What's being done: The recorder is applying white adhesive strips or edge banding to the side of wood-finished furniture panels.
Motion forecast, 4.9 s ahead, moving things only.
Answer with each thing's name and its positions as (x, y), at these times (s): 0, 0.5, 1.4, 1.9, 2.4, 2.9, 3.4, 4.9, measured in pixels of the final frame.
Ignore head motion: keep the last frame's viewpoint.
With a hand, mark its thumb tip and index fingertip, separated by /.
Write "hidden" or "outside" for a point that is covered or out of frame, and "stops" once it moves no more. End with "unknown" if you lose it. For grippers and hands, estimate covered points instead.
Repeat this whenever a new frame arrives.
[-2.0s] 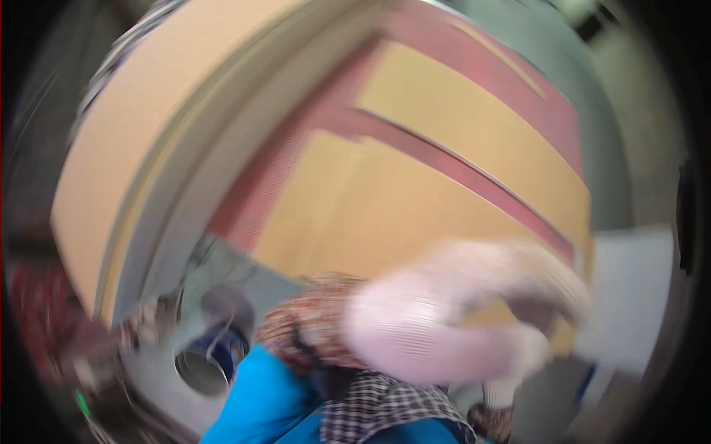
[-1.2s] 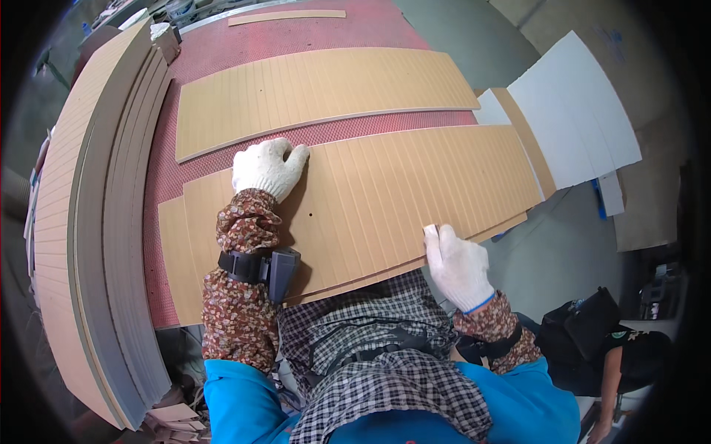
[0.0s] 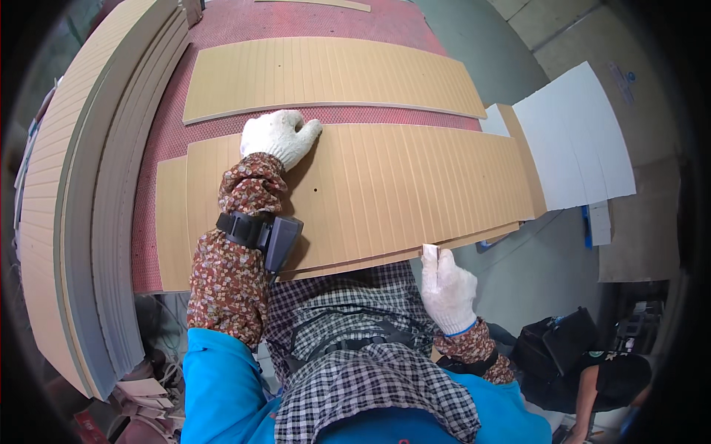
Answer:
small folded white sandpaper piece: (429, 250) (418, 203) (425, 233) (415, 252) (395, 124) (403, 166) (409, 253) (409, 250)
right hand: (426, 256)/(433, 257) (415, 213)/(423, 216) (421, 237)/(428, 248) (413, 255)/(422, 268) (397, 137)/(401, 134) (402, 177)/(412, 183) (407, 257)/(416, 266) (403, 253)/(414, 266)

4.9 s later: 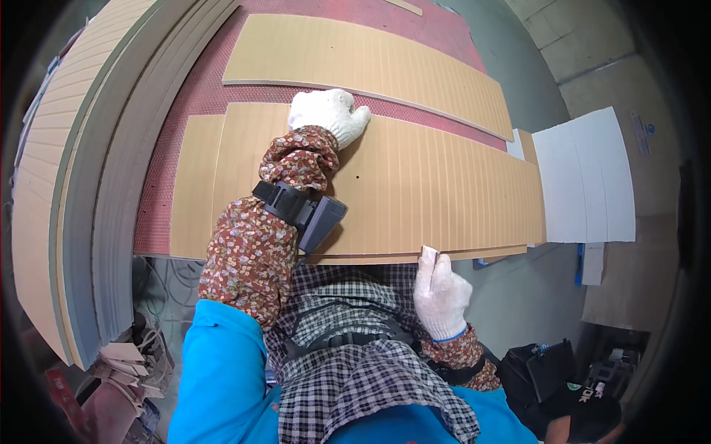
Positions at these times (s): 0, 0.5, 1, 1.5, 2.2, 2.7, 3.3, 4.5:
grooved wood-finish panel: (405, 184) (405, 184) (405, 184) (405, 184) (424, 187) (425, 186) (474, 192) (464, 188)
small folded white sandpaper piece: (429, 252) (420, 245) (416, 107) (421, 208) (404, 235) (400, 233) (459, 229) (447, 125)
left hand: (366, 111)/(343, 116) (367, 111)/(344, 117) (368, 112)/(346, 118) (367, 111)/(345, 117) (288, 145)/(266, 117) (248, 182)/(210, 162) (319, 202)/(291, 174) (363, 123)/(348, 122)
right hand: (424, 254)/(431, 269) (418, 252)/(424, 254) (414, 119)/(420, 119) (418, 214)/(426, 227) (399, 242)/(409, 255) (396, 242)/(406, 252) (454, 241)/(457, 235) (447, 129)/(451, 141)

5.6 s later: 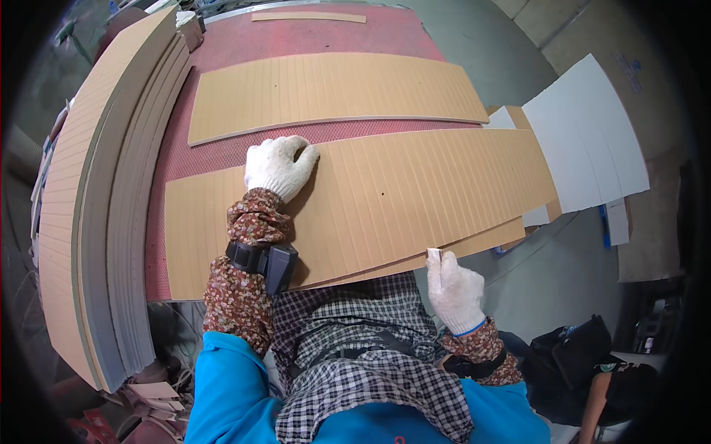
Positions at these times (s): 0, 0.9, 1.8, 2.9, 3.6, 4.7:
small folded white sandpaper piece: (433, 254) (400, 124) (427, 249) (427, 255) (411, 227) (419, 265)
right hand: (430, 259)/(440, 269) (398, 131)/(409, 137) (423, 252)/(434, 262) (422, 257)/(432, 268) (410, 236)/(419, 238) (413, 268)/(425, 278)

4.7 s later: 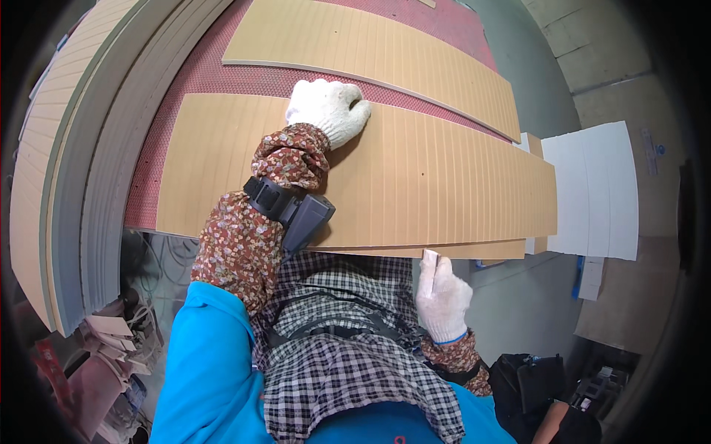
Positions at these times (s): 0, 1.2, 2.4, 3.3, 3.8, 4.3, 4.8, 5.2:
small folded white sandpaper piece: (430, 255) (426, 114) (420, 150) (417, 248) (409, 222) (406, 90) (410, 211) (399, 249)
right hand: (425, 257)/(432, 270) (422, 126)/(429, 125) (421, 166)/(425, 159) (412, 249)/(420, 260) (409, 234)/(413, 229) (405, 103)/(409, 101) (405, 223)/(412, 219) (396, 250)/(404, 263)

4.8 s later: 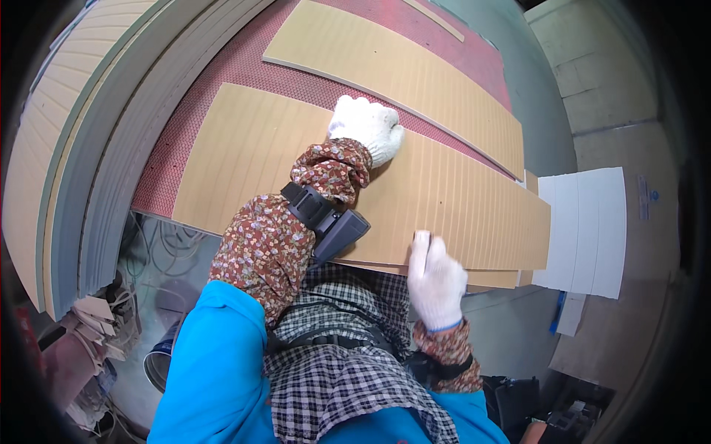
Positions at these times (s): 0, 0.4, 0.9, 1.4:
small folded white sandpaper piece: (422, 234) (409, 268) (421, 178) (424, 128)
right hand: (418, 245)/(423, 241) (407, 269)/(411, 282) (417, 194)/(423, 190) (421, 142)/(426, 141)

